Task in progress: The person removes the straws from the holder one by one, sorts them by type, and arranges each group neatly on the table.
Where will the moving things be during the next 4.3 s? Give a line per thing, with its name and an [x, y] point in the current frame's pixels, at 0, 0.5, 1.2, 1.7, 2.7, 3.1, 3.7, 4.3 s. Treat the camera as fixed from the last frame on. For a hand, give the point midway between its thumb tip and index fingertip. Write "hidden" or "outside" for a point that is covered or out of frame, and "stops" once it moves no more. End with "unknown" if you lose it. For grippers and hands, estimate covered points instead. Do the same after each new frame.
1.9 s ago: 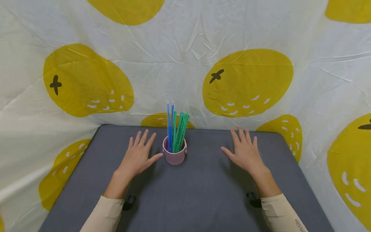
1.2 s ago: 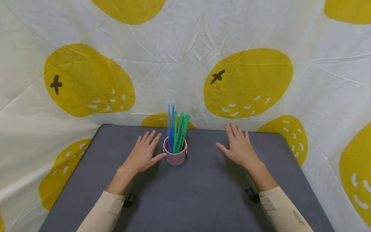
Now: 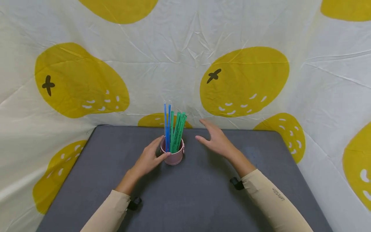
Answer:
green wrapped straw: hidden hidden hidden hidden [180, 136] [184, 130] [195, 116] [206, 123]
right hand: [202, 129] [192, 129] [185, 131] [184, 129] [185, 126] [190, 118] [204, 101] [215, 109]

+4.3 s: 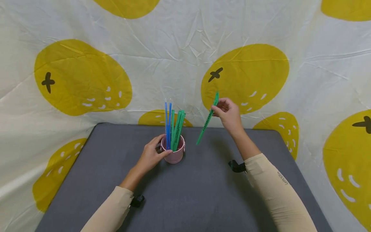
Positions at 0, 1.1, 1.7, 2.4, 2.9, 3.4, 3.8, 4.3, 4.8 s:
green wrapped straw: [208, 119] [200, 149] [196, 157] [193, 161] stops
right hand: [216, 104] [206, 132] [201, 140] [197, 145] [197, 145] [196, 146] [196, 146] [195, 138] [190, 128]

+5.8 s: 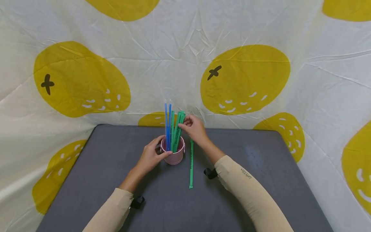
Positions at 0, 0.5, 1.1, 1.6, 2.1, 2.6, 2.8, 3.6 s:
green wrapped straw: hidden [181, 132] [182, 131] [183, 128] [188, 124] [195, 120] [197, 120] [207, 131]
right hand: [184, 124] [184, 124] [187, 122] [190, 116] [195, 109] [203, 103] [206, 102] [212, 111]

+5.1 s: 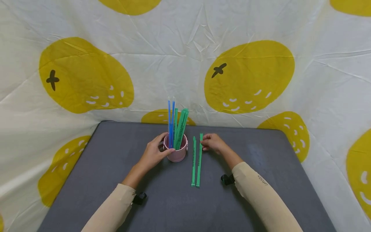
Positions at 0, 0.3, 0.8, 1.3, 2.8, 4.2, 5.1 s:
right hand: [204, 142] [204, 144] [204, 146] [204, 146] [202, 137] [187, 123] [187, 122]

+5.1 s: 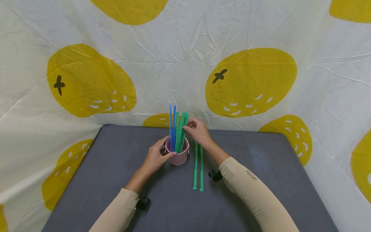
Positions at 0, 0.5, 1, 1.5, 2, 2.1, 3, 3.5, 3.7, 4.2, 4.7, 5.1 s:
green wrapped straw: [184, 133] [185, 132] [188, 130] [194, 124] [204, 122] [206, 122] [212, 148] [210, 160] [209, 163] [208, 166] stops
right hand: [188, 126] [189, 125] [193, 119] [201, 111] [213, 107] [215, 108] [218, 132] [213, 143] [212, 146] [211, 150] stops

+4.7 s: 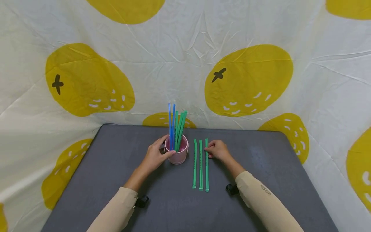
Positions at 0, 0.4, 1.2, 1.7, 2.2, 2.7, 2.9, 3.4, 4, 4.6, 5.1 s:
right hand: [210, 150] [209, 150] [210, 151] [210, 151] [206, 138] [194, 127] [190, 125] [186, 124] [186, 123] [190, 121] [192, 115]

